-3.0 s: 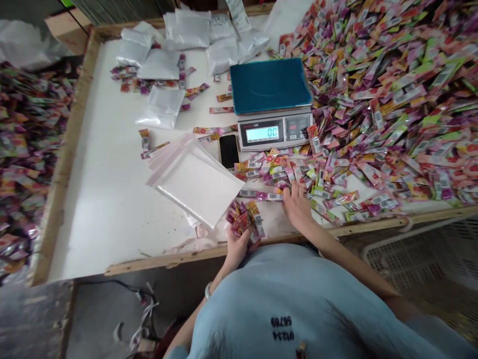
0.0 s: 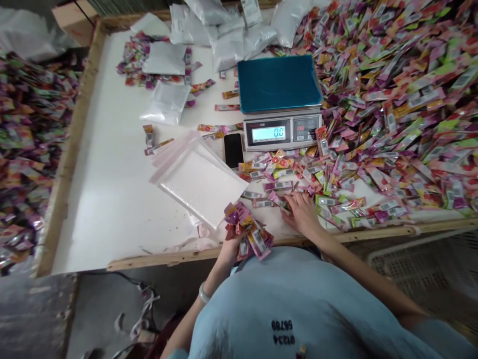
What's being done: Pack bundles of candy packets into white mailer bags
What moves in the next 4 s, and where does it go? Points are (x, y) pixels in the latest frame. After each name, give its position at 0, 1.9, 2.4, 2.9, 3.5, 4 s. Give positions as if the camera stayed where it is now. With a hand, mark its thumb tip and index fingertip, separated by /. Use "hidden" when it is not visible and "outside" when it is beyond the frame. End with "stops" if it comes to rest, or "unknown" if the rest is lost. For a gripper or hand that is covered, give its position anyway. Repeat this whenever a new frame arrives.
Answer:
bundle of purple and orange candy packets: (247, 229) (244, 234) (262, 224) (263, 222) stops
small bunch of purple candy packets: hidden (272, 203) (294, 214) (369, 212) (373, 197) (355, 204)
left hand: (250, 226)/(244, 219) (248, 232)/(241, 218) (267, 223)/(258, 211) (269, 219)/(262, 209) unknown
right hand: (286, 209)/(284, 199) (278, 211)/(276, 205) (298, 225)/(300, 221) (352, 217)/(361, 206) (365, 200)/(365, 194) (354, 211)/(353, 196)

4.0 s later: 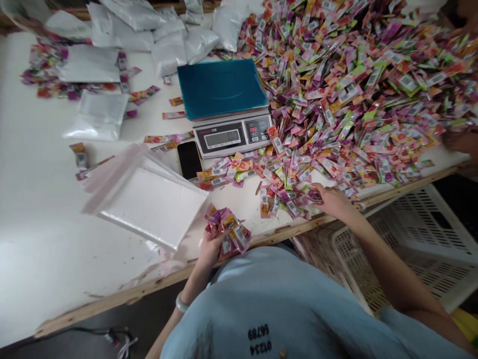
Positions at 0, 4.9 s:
bundle of purple and orange candy packets: (227, 229) (221, 194)
left hand: (234, 227)/(227, 218) (240, 218)/(222, 181)

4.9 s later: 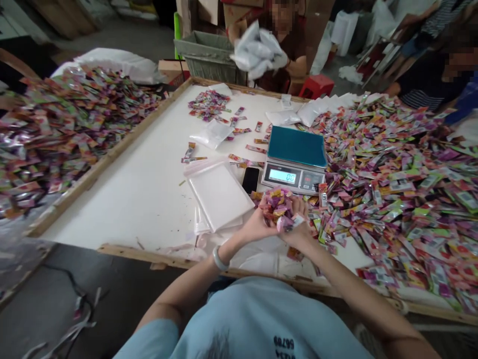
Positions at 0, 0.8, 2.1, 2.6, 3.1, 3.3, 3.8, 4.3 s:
bundle of purple and orange candy packets: (280, 208) (271, 213) (285, 216) (287, 224) (293, 218) (287, 221) (294, 227) (301, 233)
white bubble mailer bag: (260, 251) (260, 251) (283, 231) (284, 220) (300, 212) (290, 225) (304, 222) (303, 230)
left hand: (288, 233)/(284, 200) (266, 247)/(263, 188) (263, 208)/(276, 200) (260, 197)/(270, 192) (236, 201)/(254, 177) (280, 274)/(271, 192) (284, 239)/(291, 246) (280, 227)/(287, 214)

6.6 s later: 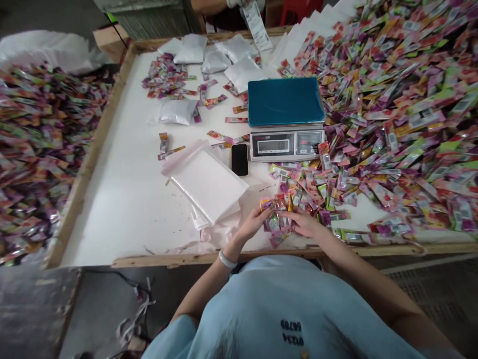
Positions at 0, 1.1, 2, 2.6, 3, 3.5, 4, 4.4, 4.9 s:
white bubble mailer bag: (208, 182) (208, 182) (208, 182) (208, 182) (208, 182) (208, 182) (208, 182) (208, 182) (234, 202)
bundle of pink and green candy packets: (278, 216) (254, 232) (256, 231) (263, 223) (259, 226) (271, 230) (277, 227) (281, 225) (301, 209)
left hand: (274, 209)/(273, 211) (266, 226)/(262, 219) (261, 224)/(260, 222) (272, 212)/(276, 208) (267, 217)/(270, 214) (276, 228)/(272, 216) (284, 243)/(268, 208) (225, 188)/(227, 178) (225, 198)/(217, 197)
right hand: (278, 216)/(273, 211) (290, 201)/(282, 202) (288, 188)/(290, 181) (297, 203)/(297, 198) (301, 191)/(300, 195) (283, 214)/(279, 208) unknown

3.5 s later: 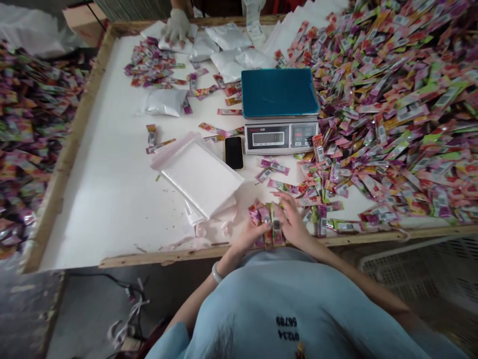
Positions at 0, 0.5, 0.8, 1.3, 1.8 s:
white bubble mailer bag: (200, 176) (200, 176) (200, 176) (229, 197) (261, 232)
bundle of pink and green candy packets: (267, 222) (273, 220) (277, 218) (297, 200) (277, 194)
left hand: (272, 221)/(267, 209) (281, 234)/(264, 201) (220, 181)/(221, 172) (220, 192)/(212, 191) (263, 221)/(269, 220)

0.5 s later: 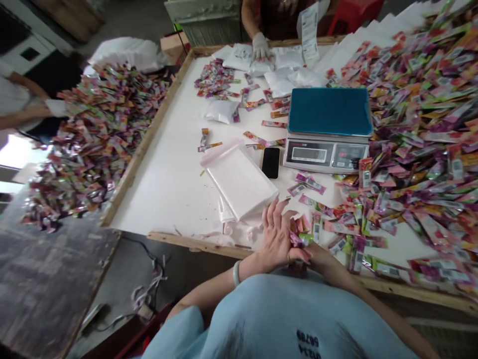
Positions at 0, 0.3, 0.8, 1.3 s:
white bubble mailer bag: (239, 179) (239, 179) (263, 200) (293, 244)
bundle of pink and green candy packets: (304, 234) (308, 233) (341, 221) (321, 211)
left hand: (314, 251)/(297, 213) (260, 185)/(260, 176) (257, 195)/(250, 192) (299, 233)/(305, 234)

